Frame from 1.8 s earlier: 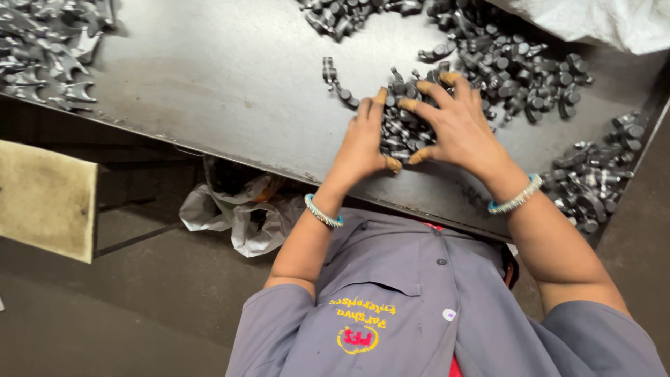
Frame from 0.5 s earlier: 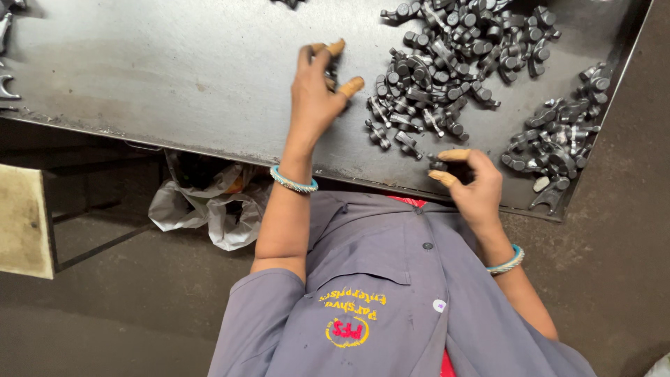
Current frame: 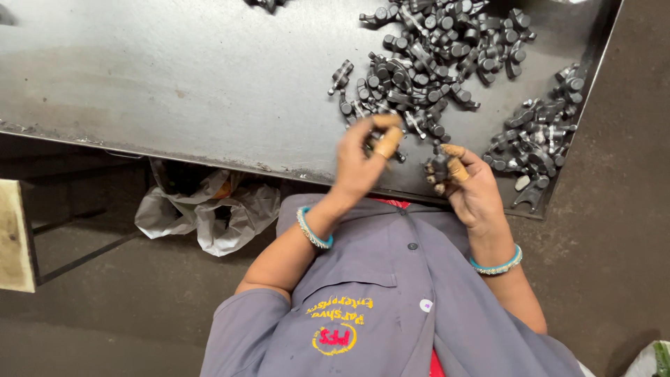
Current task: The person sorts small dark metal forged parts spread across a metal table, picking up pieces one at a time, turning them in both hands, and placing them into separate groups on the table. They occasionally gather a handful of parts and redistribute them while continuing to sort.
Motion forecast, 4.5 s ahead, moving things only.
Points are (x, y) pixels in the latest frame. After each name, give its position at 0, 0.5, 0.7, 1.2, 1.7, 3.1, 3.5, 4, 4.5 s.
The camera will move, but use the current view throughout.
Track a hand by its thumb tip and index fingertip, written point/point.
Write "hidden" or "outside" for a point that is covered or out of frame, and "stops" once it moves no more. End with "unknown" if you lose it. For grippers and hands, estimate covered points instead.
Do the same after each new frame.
dark metal rocker arm: (439, 132) (442, 129) (451, 139) hidden hidden hidden hidden hidden hidden
handful of dark metal parts: (379, 141) (391, 152) (391, 153) (393, 165) (371, 160) (375, 169) (331, 153) (357, 156) (393, 168)
dark metal rocker arm: hidden hidden hidden (420, 123) (426, 136) hidden hidden hidden hidden
dark metal rocker arm: hidden hidden hidden hidden hidden hidden (428, 133) (433, 144) (424, 163)
left hand: (391, 133)/(391, 121) (376, 123)/(403, 138) (374, 124)/(402, 142) (388, 132)/(410, 150) (377, 147)/(390, 137) (385, 154)/(397, 143) (353, 162)/(349, 134) (378, 165)/(376, 140) (394, 137)/(414, 144)
right hand: (450, 162)/(441, 150) (437, 141)/(451, 125) (457, 146)/(462, 129) (435, 150)/(441, 137) (442, 143)/(448, 132) (412, 142)/(404, 124) (413, 151)/(400, 128) (429, 156)/(445, 137) (436, 155)/(434, 143)

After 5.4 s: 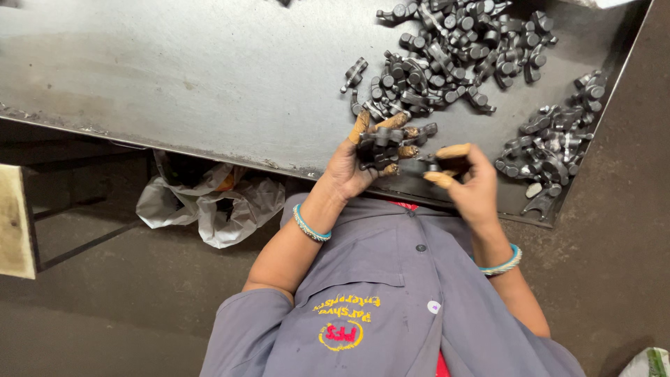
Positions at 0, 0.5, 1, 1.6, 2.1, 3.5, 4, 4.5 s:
dark metal rocker arm: (354, 74) (354, 74) (354, 74) (362, 91) (384, 116) stops
dark metal rocker arm: (357, 108) (357, 108) (360, 115) (363, 122) (397, 145) hidden hidden hidden
handful of dark metal parts: (379, 148) (399, 134) hidden hidden hidden hidden hidden hidden
dark metal rocker arm: (421, 165) (452, 152) hidden hidden hidden hidden hidden hidden
dark metal rocker arm: (425, 133) (425, 133) (425, 133) (433, 147) (455, 144) hidden hidden hidden
handful of dark metal parts: hidden hidden hidden hidden hidden (376, 155) (389, 169) (377, 153)
dark metal rocker arm: hidden hidden hidden hidden hidden (439, 123) (431, 129) (449, 139)
left hand: (360, 124)/(384, 124) (387, 94)/(426, 103) outside (366, 138)/(357, 82) (390, 137)/(377, 112) (384, 142)/(395, 139) (396, 140)/(411, 148) (400, 155)/(393, 133)
right hand: (425, 174)/(440, 154) (465, 141)/(454, 135) (505, 47)/(524, 21) (429, 158)/(446, 145) (469, 144)/(455, 131) (465, 147)/(471, 130) (425, 154)/(438, 118) (453, 148)/(467, 134)

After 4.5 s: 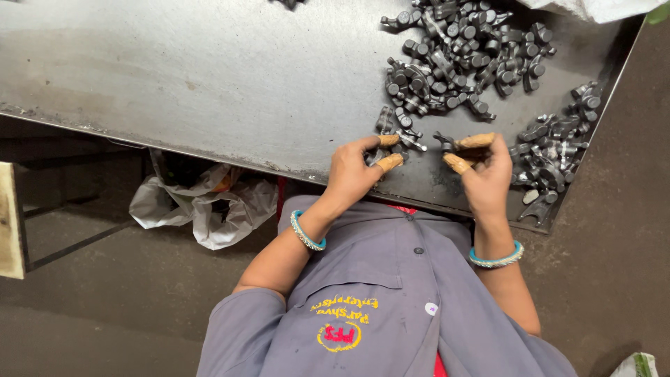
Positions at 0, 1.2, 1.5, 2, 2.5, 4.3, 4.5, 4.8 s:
dark metal rocker arm: hidden (411, 119) (411, 119) (412, 121) (459, 125) (576, 143) (570, 145) hidden
left hand: (399, 160)/(392, 137) (363, 128)/(392, 147) (372, 126)/(405, 145) (358, 126)/(389, 140) (366, 131)/(390, 142) unknown
right hand: (451, 154)/(465, 140) (451, 143)/(455, 132) (447, 160)/(445, 152) (420, 132)/(429, 120) (472, 135)/(458, 131) (576, 156)/(581, 143) (591, 153)/(589, 144) (571, 154)/(578, 144)

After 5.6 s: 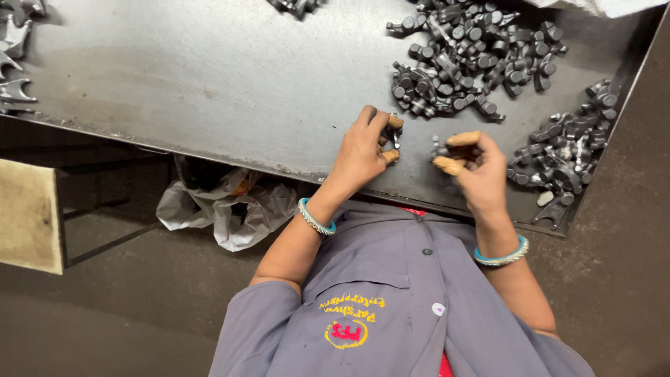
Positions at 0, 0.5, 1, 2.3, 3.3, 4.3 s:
dark metal rocker arm: (442, 151) (456, 159) hidden hidden hidden hidden
handful of dark metal parts: (389, 136) (404, 155) (404, 163) (401, 171) (408, 185) (406, 173)
dark metal rocker arm: hidden hidden hidden (461, 136) (484, 147) (453, 151)
left hand: (397, 155)/(395, 124) (418, 148)/(417, 140) (403, 134)/(419, 143) (403, 145)/(420, 149) (413, 165)/(432, 168) (400, 148)/(431, 151)
right hand: (438, 159)/(450, 142) (469, 153)/(460, 144) (473, 117)/(499, 103) (457, 153)/(475, 129) (502, 145)/(473, 135) (465, 146)/(449, 138)

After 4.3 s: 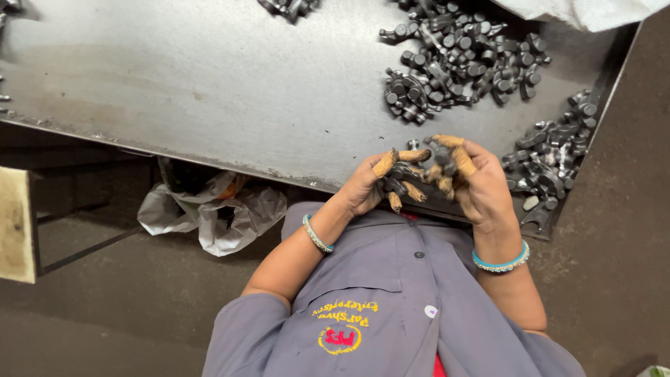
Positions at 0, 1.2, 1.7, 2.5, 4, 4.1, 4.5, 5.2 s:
handful of dark metal parts: (396, 177) (390, 189) (389, 185) (393, 182) hidden hidden hidden hidden
left hand: (390, 153)/(420, 156) (396, 164)/(421, 162) (384, 156)/(413, 172) (387, 147)/(423, 156) unknown
right hand: (454, 151)/(438, 143) (460, 166)/(477, 142) (421, 148)/(440, 124) (441, 151)/(444, 142) outside (509, 32)/(523, 9) (423, 107)/(442, 71) (431, 151)/(450, 127)

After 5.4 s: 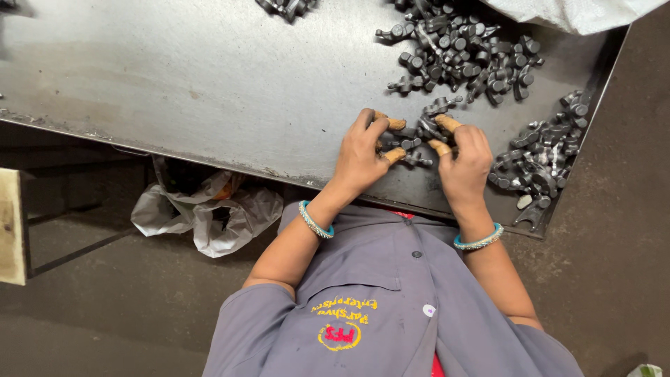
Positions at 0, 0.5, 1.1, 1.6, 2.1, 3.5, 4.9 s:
dark metal rocker arm: (432, 130) (424, 126) (431, 130) (497, 180) (506, 201) stops
handful of dark metal parts: (389, 141) (386, 143) (387, 169) (366, 151) (379, 156) (364, 141) (378, 155)
dark metal rocker arm: (416, 160) (416, 160) (416, 160) (416, 160) (416, 160) (411, 161) (441, 153)
left hand: (401, 154)/(397, 124) (405, 151)/(399, 126) (391, 132)/(414, 148) (387, 145)/(389, 136) (399, 153)/(403, 145) (387, 139)/(388, 132) (396, 146)/(398, 126)
right hand: (432, 141)/(446, 123) (438, 132)/(443, 121) (437, 143)/(435, 129) (490, 179)/(493, 171) (435, 119)/(428, 104) (419, 168)/(425, 154) (439, 164)/(449, 141)

